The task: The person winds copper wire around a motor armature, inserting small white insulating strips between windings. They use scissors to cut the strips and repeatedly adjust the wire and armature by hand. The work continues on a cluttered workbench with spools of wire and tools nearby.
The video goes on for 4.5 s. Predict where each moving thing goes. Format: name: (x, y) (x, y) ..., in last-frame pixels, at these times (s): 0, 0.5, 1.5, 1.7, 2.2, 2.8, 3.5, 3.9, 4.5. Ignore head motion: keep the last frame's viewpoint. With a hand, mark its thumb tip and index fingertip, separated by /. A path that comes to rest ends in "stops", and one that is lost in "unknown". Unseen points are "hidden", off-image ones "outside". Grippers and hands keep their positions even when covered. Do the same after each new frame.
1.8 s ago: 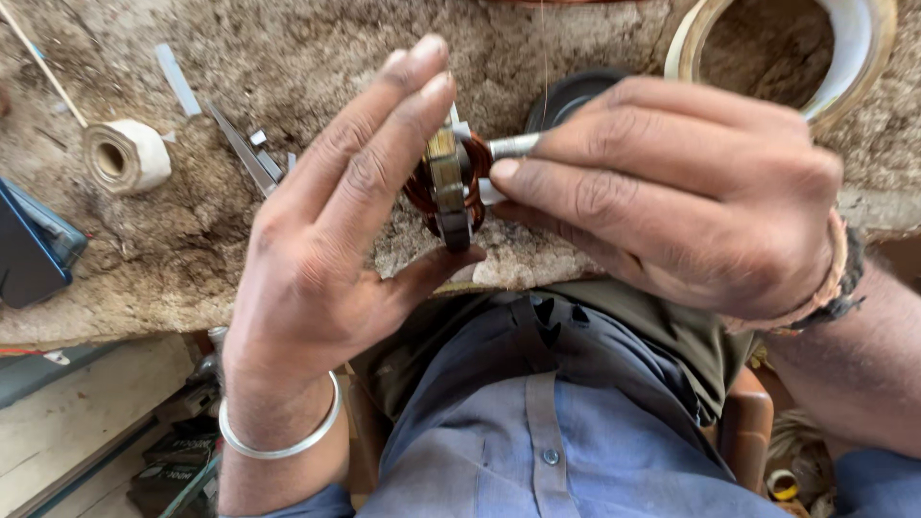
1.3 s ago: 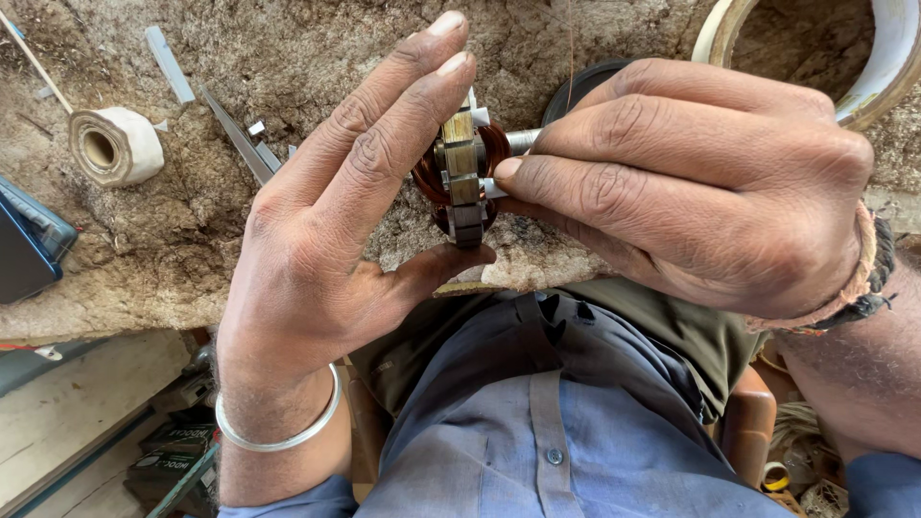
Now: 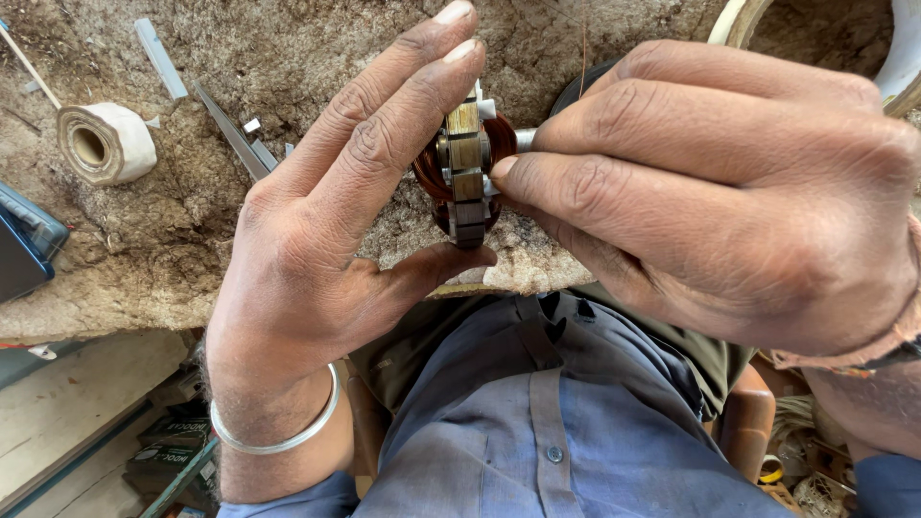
motor armature with copper windings and shaft: (466, 167) (467, 174) (466, 176) (465, 180) (447, 177) (457, 171) (458, 171) (454, 175) (458, 182)
small folded white insulating strip: (489, 186) (488, 192) hidden hidden hidden hidden (515, 154) (508, 163) (510, 162)
left hand: (500, 260)/(465, 72) (502, 270)/(474, 79) (507, 255)/(468, 82) (497, 265)/(477, 81) (508, 293)/(449, 72) (456, 219)/(451, 94) (444, 233)/(431, 105) (502, 231)/(433, 162) (503, 230)/(433, 162)
right hand: (542, 204)/(519, 167) (557, 233)/(516, 181) (541, 183)/(510, 162) (548, 186)/(523, 166) (543, 198)/(523, 179) (526, 215)/(524, 186) (557, 161)/(565, 131) (531, 178)/(525, 140) (536, 168)/(525, 139)

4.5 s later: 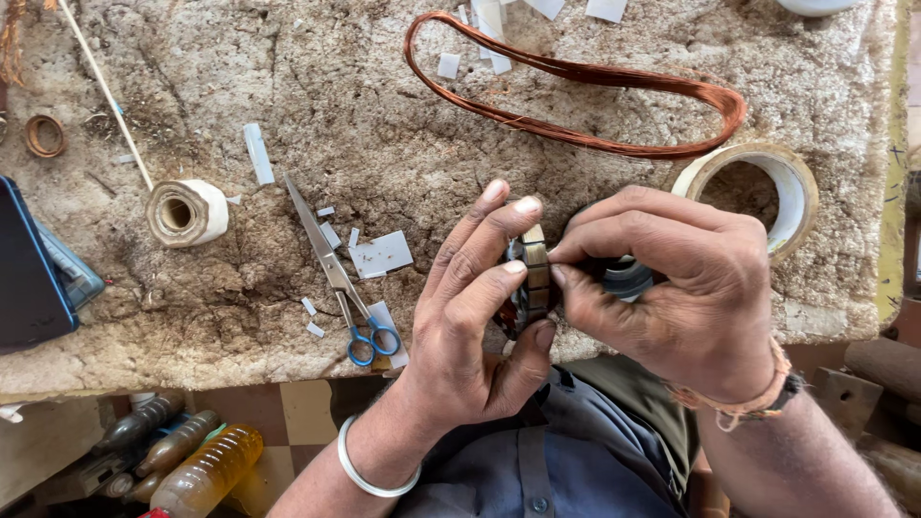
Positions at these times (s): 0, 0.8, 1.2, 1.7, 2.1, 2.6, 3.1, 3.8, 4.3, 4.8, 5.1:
small folded white insulating strip: (552, 264) (553, 262) (546, 263) (558, 266) (560, 270) (578, 262) (550, 268) (555, 265) (584, 297) (567, 391) (568, 394)
left hand: (545, 313)/(517, 263) (542, 312)/(515, 263) (544, 313)/(514, 272) (544, 315)/(509, 270) (546, 321)/(506, 273) (544, 322)/(505, 271) (536, 312)/(504, 274) (536, 316)/(506, 272) (543, 345)/(498, 282) (545, 396)/(533, 381) (547, 404)/(533, 403)
right hand: (569, 270)/(566, 251) (579, 272)/(581, 253) (555, 286)/(562, 260) (579, 280)/(591, 261) (567, 283)/(593, 272) (588, 273)/(602, 252) (557, 287)/(571, 257) (558, 281)/(569, 244) (609, 313)/(604, 283) (573, 416)/(577, 364) (578, 432)/(584, 383)

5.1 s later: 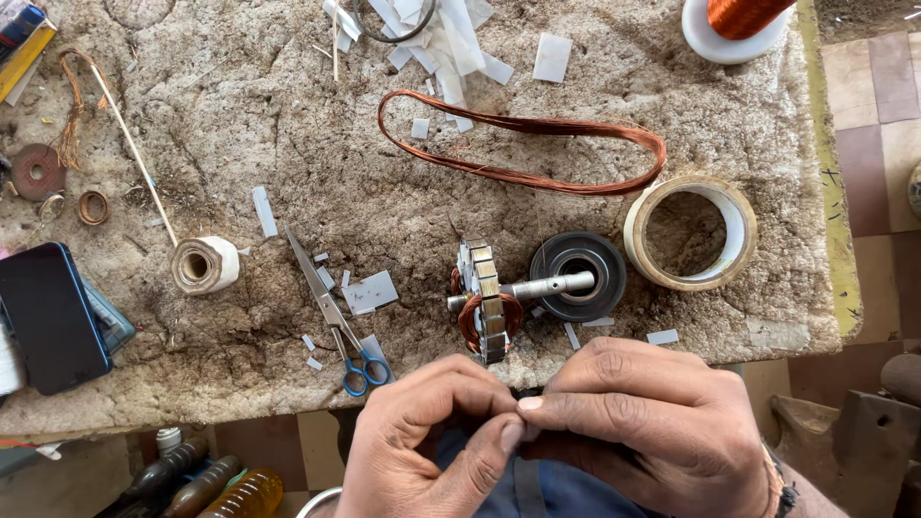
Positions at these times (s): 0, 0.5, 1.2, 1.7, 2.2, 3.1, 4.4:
small folded white insulating strip: (530, 413) (532, 419) (524, 434) (527, 424) (528, 305) (505, 291) (503, 292)
left hand: (516, 424)/(505, 424) (523, 441)/(516, 423) (520, 432)/(505, 420) (532, 440)/(512, 418) (488, 362)/(456, 326) (513, 343)/(466, 298) (505, 348)/(463, 302)
right hand: (536, 447)/(535, 399) (530, 432)/(547, 393) (543, 464)/(552, 413) (539, 441)/(544, 401) (533, 318)/(537, 287) (519, 308)/(519, 280) (514, 305)/(517, 277)

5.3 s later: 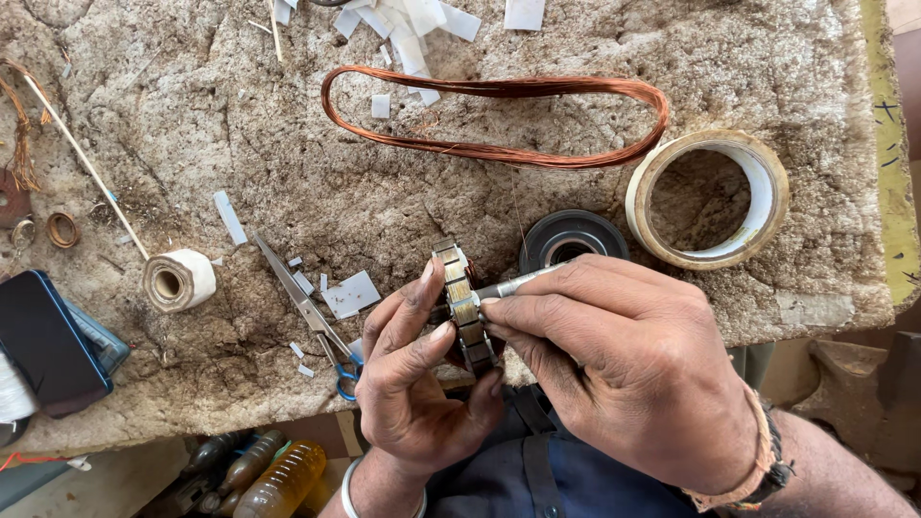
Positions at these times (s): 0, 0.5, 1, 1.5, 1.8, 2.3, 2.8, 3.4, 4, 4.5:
small folded white insulating strip: (482, 305) (485, 312) (491, 316) (483, 315) (481, 311) (513, 306) (504, 289) (499, 292) (480, 294) (464, 296)
left hand: (506, 361)/(446, 324) (507, 370)/(444, 326) (502, 365)/(448, 321) (499, 366)/(440, 321) (500, 368)/(444, 322) (480, 360)/(433, 312) (472, 346)/(440, 315) (467, 336)/(433, 318) (461, 333)/(433, 307) (463, 336)/(448, 310)
right hand: (514, 338)/(501, 308) (526, 350)/(497, 318) (511, 327)/(517, 296) (499, 343)/(500, 307) (494, 345)/(494, 312) (526, 328)/(529, 297) (541, 320)/(539, 291) (533, 321)/(538, 298) (532, 311)/(540, 292) (519, 325)/(515, 297)

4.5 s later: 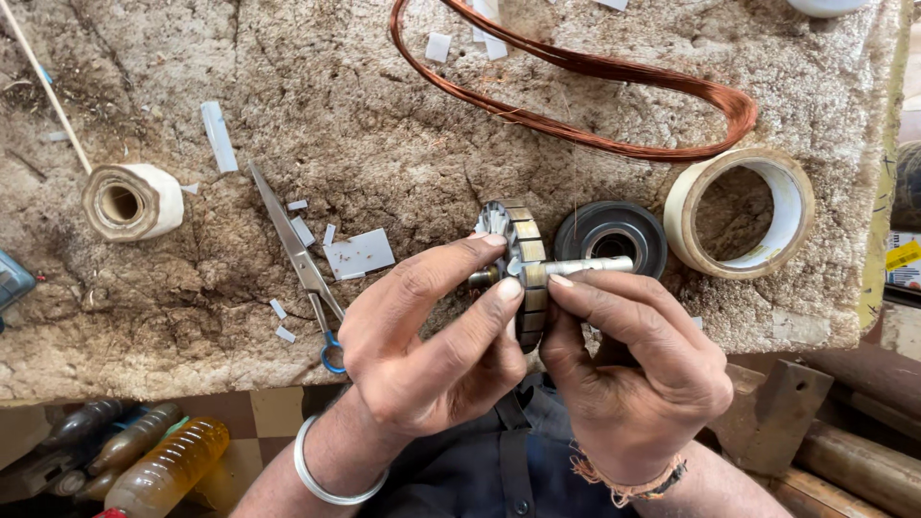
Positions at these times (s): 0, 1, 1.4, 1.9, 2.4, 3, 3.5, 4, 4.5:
motor armature with copper windings and shaft: (522, 273) (523, 273) (523, 269) (519, 280) (516, 277) (543, 315) (543, 315) (543, 315) (525, 285)
small folded white insulating strip: (515, 266) (545, 267) (512, 261) hidden hidden hidden hidden hidden hidden
left hand: (516, 309)/(514, 277) (532, 325)/(493, 269) (529, 320)/(513, 283) (495, 302)/(465, 269) (507, 314)/(481, 331) (302, 289)/(411, 289) (389, 191)/(487, 151) (448, 226)/(514, 81) (546, 380)/(501, 283)
right hand: (556, 307)/(568, 276) (554, 299)/(568, 263) (552, 303)/(564, 270) (575, 302)/(578, 265) (563, 340)/(555, 297) (801, 246)/(701, 175) (814, 205)/(648, 48) (824, 278)/(620, 62) (553, 336)/(571, 281)

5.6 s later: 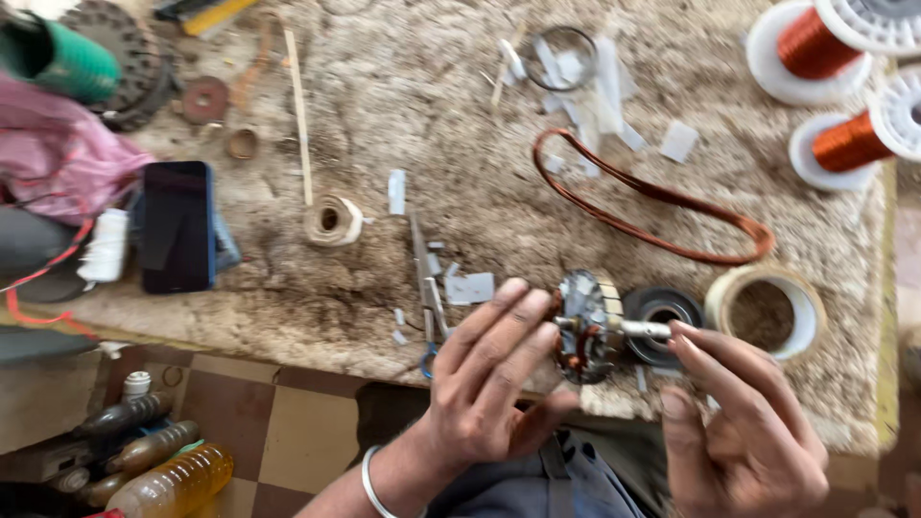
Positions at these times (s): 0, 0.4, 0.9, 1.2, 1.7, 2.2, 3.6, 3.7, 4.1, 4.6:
blue-handled scissors: (427, 292) (432, 281) (436, 359) (684, 508) (741, 400) (714, 347) (699, 359) (699, 359) (695, 358) (685, 358)
left hand: (579, 379)/(543, 316) (448, 273)/(409, 290) (462, 356)/(444, 369) outside (664, 357)/(598, 320) (633, 346)/(595, 330) (635, 341)/(595, 339) (633, 339)/(594, 337) (639, 338)/(595, 332) (640, 348)/(596, 328)
right hand: (669, 385)/(691, 347) (610, 416)/(611, 391) (635, 515)/(645, 462) outside/(631, 465) (740, 425)/(727, 360) (691, 376)/(667, 335) (666, 371)/(650, 347) (666, 371)/(647, 346) (675, 378)/(650, 345) (679, 376)/(642, 340)

